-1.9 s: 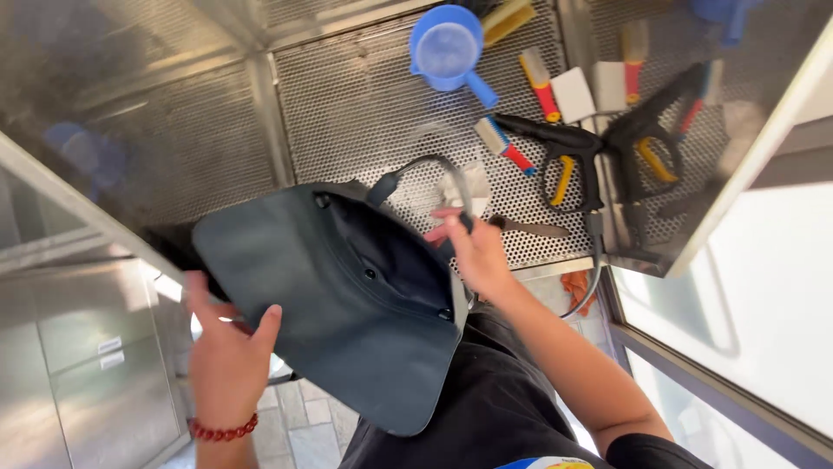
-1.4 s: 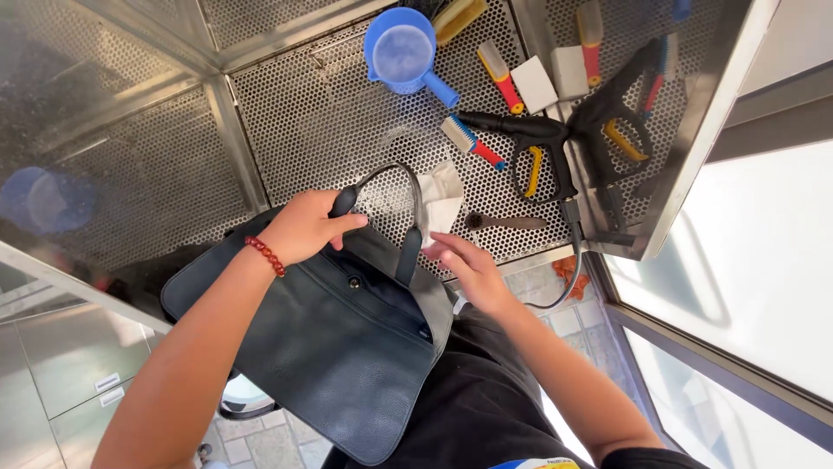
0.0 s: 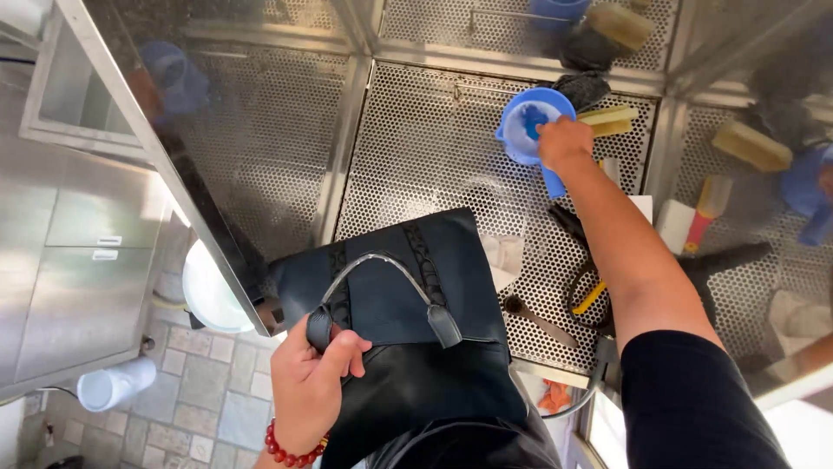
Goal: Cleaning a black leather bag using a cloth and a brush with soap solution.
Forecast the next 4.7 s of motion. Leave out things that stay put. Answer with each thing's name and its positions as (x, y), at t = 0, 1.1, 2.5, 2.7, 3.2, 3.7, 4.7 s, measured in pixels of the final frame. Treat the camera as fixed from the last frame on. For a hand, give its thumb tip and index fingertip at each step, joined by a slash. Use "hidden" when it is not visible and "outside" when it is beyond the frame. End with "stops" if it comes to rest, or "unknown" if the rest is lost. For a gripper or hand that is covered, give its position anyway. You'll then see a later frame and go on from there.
black leather bag: (397, 326) (400, 335) (427, 295) (424, 285) (415, 329) (414, 344) (421, 287)
blue and red scrub brush with white bristles: (536, 125) (589, 69) (584, 141) (545, 167) (586, 268) (639, 263) (623, 211)
left hand: (350, 331)/(349, 342) (307, 286)/(308, 308) (341, 238)/(344, 250) (343, 242)/(347, 255) (310, 221)/(310, 236) (352, 281)/(275, 244) (382, 261)/(389, 238)
right hand: (548, 141)/(541, 129) (605, 85)/(607, 69) (594, 149)/(589, 164) (550, 203)/(542, 218) (531, 305)/(564, 316) (542, 308)/(589, 323) (617, 244)/(607, 232)

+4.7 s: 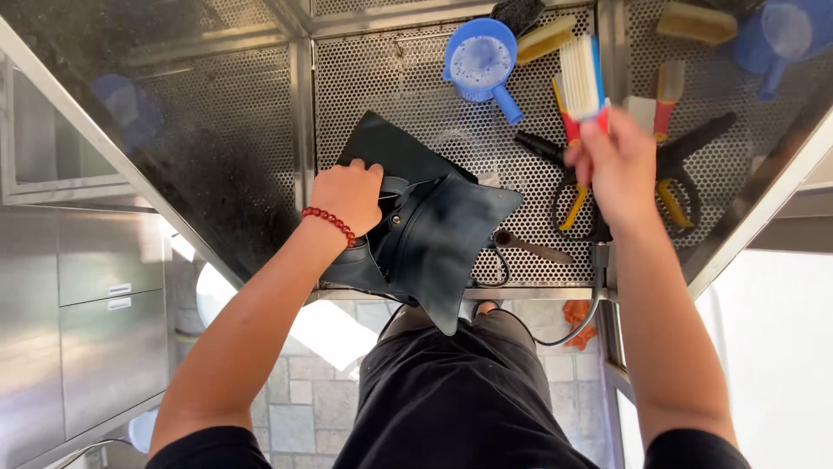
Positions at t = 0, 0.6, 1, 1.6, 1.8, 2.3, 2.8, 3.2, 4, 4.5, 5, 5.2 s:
black leather bag: (410, 221) (415, 189) (432, 181) (434, 182) (440, 178) (438, 175) (449, 183) (450, 190) (486, 173) (483, 169) (470, 169) (468, 170)
blue and red scrub brush with white bristles: (588, 102) (398, 191) (388, 207) (378, 218) (414, 192) (402, 168) (378, 197) (359, 222) (427, 170) (442, 182) (431, 214) (431, 227)
left hand: (367, 201)/(370, 179) (374, 205)/(376, 181) (373, 194)/(378, 173) (375, 196)/(380, 178) (377, 194)/(382, 175) (383, 195)/(386, 181) (369, 194)/(370, 183) (367, 191)/(369, 183) (431, 200)/(438, 183) stops
right hand: (582, 126)/(572, 120) (408, 212)/(401, 201) (395, 231)/(394, 227) (401, 225)/(396, 221) (428, 207)/(416, 189) (393, 205)/(382, 185) (377, 201)/(373, 183) (373, 233)/(371, 229) (426, 217)/(422, 207) (451, 215)/(441, 198) (447, 225)/(433, 216) (448, 240)/(430, 227)

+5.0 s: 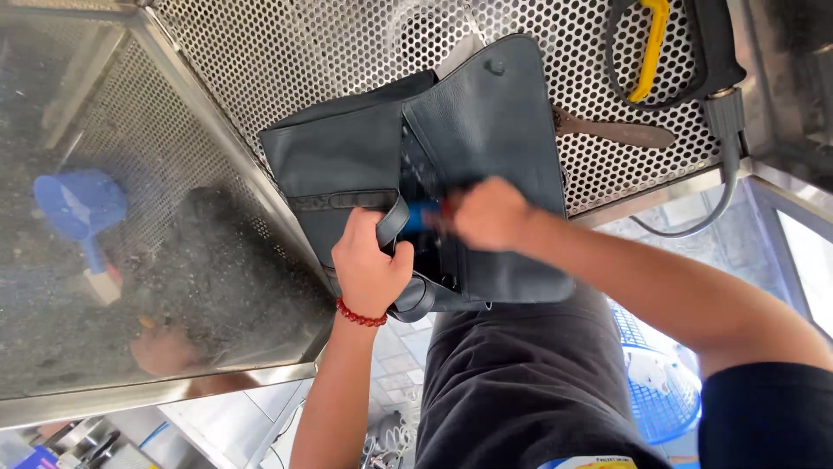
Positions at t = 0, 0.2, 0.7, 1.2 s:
black leather bag: (416, 176) (417, 174) (417, 172) (427, 162)
blue and red scrub brush with white bristles: (429, 215) (437, 231) (400, 129) (434, 175)
left hand: (395, 238)/(386, 215) (397, 234)/(386, 214) (401, 237)/(390, 209) (418, 211)/(395, 143)
right hand: (452, 218)/(435, 214) (461, 235)/(437, 230) (420, 164)/(403, 151) (454, 205)/(421, 179)

